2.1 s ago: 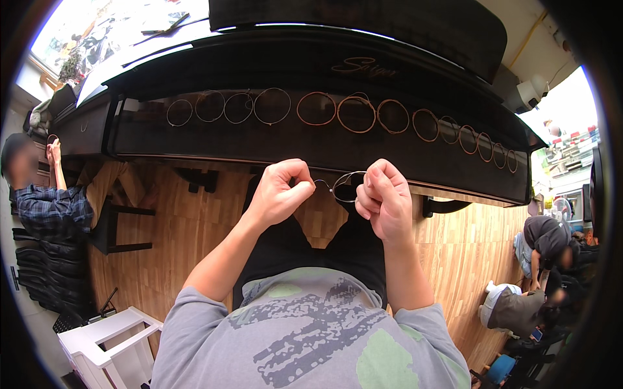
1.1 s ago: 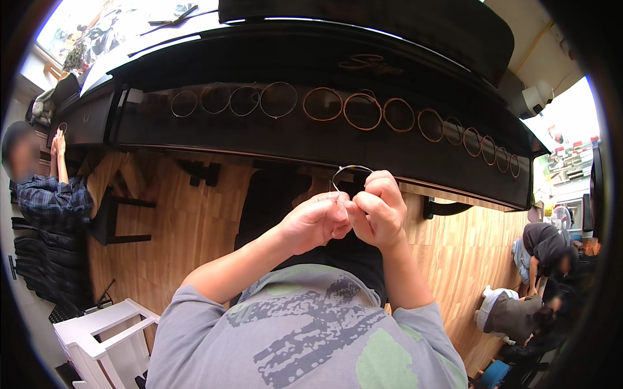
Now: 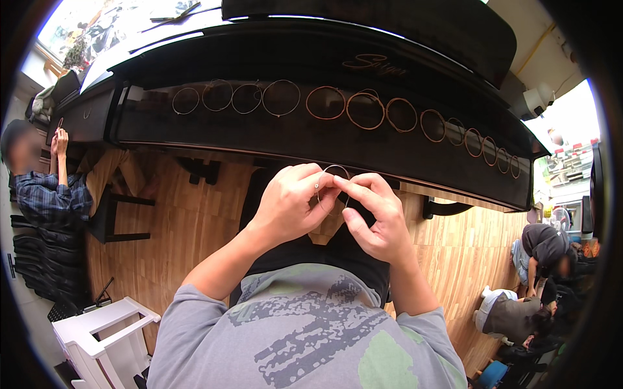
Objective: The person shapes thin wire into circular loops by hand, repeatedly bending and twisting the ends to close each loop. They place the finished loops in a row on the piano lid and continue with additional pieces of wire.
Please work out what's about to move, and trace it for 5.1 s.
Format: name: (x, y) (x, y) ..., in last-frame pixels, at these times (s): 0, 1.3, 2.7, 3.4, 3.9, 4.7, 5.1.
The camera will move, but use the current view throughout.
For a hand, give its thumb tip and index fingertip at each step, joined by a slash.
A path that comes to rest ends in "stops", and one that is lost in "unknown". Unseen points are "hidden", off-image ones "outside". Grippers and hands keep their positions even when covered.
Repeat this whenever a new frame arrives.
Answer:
thin silver wire loop: (334, 186) (340, 196) (336, 190) (347, 119) (326, 135) (158, 103) (165, 108)
left hand: (331, 194)/(333, 187) (331, 183)/(351, 167) (337, 163)/(341, 167) (336, 143)/(328, 97) (334, 151)/(339, 121) (172, 96)/(151, 88) (150, 98)/(145, 92)
right hand: (347, 207)/(340, 179) (357, 183)/(356, 178) (358, 178)/(352, 169) (364, 129)/(358, 132) (336, 145)/(336, 144) unknown

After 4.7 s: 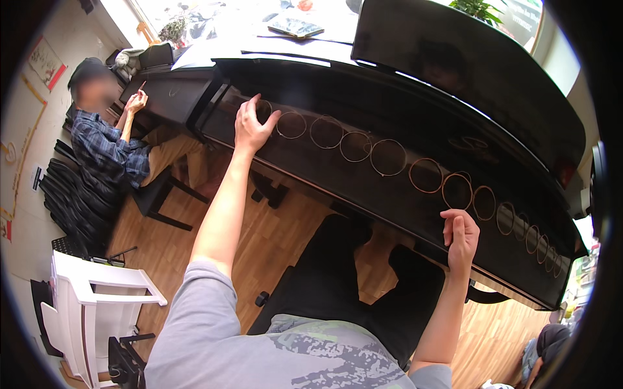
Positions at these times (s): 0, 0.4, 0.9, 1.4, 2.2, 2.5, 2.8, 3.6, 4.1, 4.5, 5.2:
left hand: (278, 112)/(258, 95) (257, 105)/(252, 96) (316, 286)/(343, 273) (312, 275)/(347, 268) (301, 277)/(337, 270) (306, 275)/(339, 270) (318, 273)/(351, 263) outside unknown

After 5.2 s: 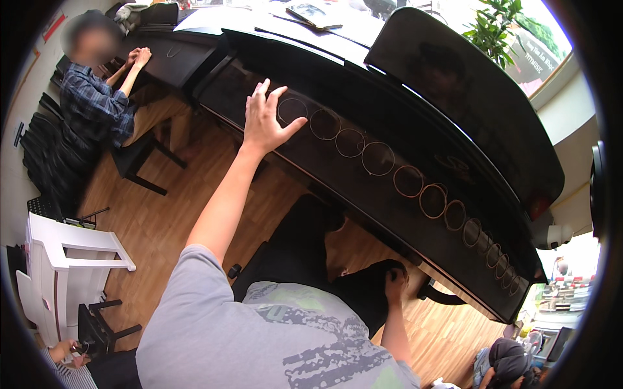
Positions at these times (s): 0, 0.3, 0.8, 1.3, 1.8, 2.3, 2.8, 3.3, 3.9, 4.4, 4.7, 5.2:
left hand: (302, 119)/(282, 88) (315, 124)/(299, 93) (302, 125)/(302, 121) (300, 122)/(299, 122) (291, 117)/(292, 118) (291, 116)/(290, 118) (291, 115)/(291, 117) (349, 179)/(350, 172) (387, 281)/(377, 283) (375, 302)/(367, 292) (390, 290)/(382, 287) (454, 280)/(453, 283)
right hand: (390, 274)/(394, 270) (357, 249)/(361, 243) (356, 197)/(368, 192) (349, 199)/(364, 189) (404, 364)/(390, 361) (441, 373)/(427, 377) (460, 383)/outside (376, 229)/(381, 230) (329, 291)/(354, 265) (310, 319)/(329, 278) (335, 307)/(349, 276) (442, 283)/(433, 280)

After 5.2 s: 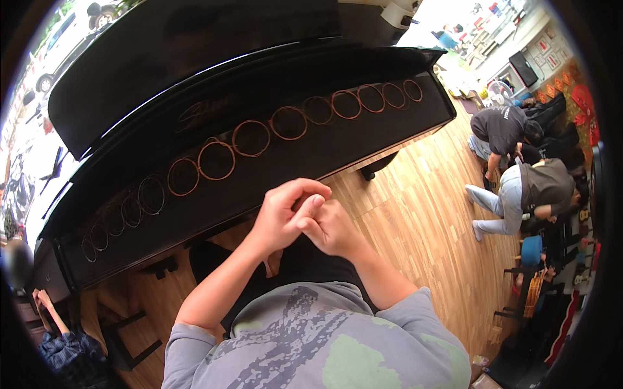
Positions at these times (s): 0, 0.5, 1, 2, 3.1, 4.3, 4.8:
copper wire loop: (413, 90) (413, 95) (301, 204) (255, 263) (261, 250) (248, 254) (247, 258)
left hand: (314, 191)/(322, 190) (301, 172)/(308, 175) (293, 190)/(307, 162) (237, 246)/(269, 243) (249, 231)/(273, 215) (230, 242)/(244, 231) (241, 242)/(250, 235)
right hand: (300, 215)/(299, 213) (413, 103)/(415, 101) (323, 215)/(324, 212) (285, 266)/(291, 260) (316, 235)/(295, 227) (271, 238)/(274, 219) (263, 242)/(261, 234)

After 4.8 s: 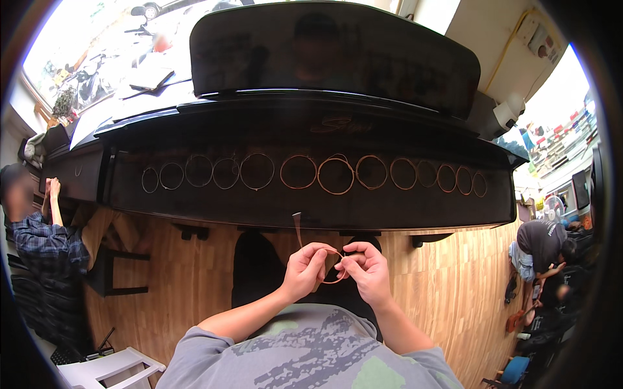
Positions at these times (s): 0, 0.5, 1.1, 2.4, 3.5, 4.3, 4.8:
copper wire loop: (330, 266) (331, 266) (330, 253) (329, 263) (357, 243) (333, 249) (329, 248)
left hand: (323, 251)/(333, 249) (325, 245)/(334, 247) (310, 238)/(326, 240) (323, 253)/(320, 245) (239, 216)/(276, 252) (319, 233)/(329, 244) (313, 233)/(319, 234)
right hand: (345, 260)/(345, 252) (347, 263)/(338, 260) (360, 263)/(358, 251) (341, 274)/(340, 255) (366, 255)/(363, 239) (355, 256)/(361, 231) (375, 244)/(369, 235)

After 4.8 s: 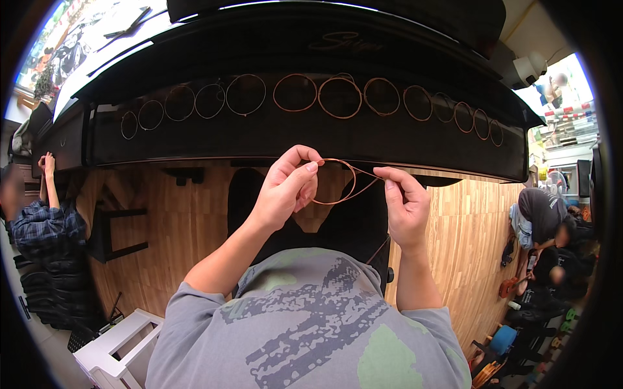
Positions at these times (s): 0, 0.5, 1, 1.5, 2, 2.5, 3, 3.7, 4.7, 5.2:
copper wire loop: (333, 182) (330, 194) (390, 196) (358, 179) (352, 196) (355, 203) (350, 197) (360, 204) (352, 199) (354, 195)
left hand: (314, 163)/(321, 164) (330, 171)/(333, 174) (335, 209)/(341, 193) (335, 192)/(337, 191) (331, 189)/(336, 189) (337, 196)/(339, 199) (334, 191)/(337, 195) (339, 199)/(341, 202) (325, 186)/(330, 185) (329, 188)/(335, 188)
right hand: (388, 179)/(380, 168) (351, 210)/(346, 187) (373, 175)/(367, 162) (357, 187)/(364, 160) (361, 181)/(360, 170) (368, 179)/(368, 177) (365, 179)/(368, 173) (385, 170)/(383, 168) (370, 192)/(366, 174) (365, 194)/(365, 176)

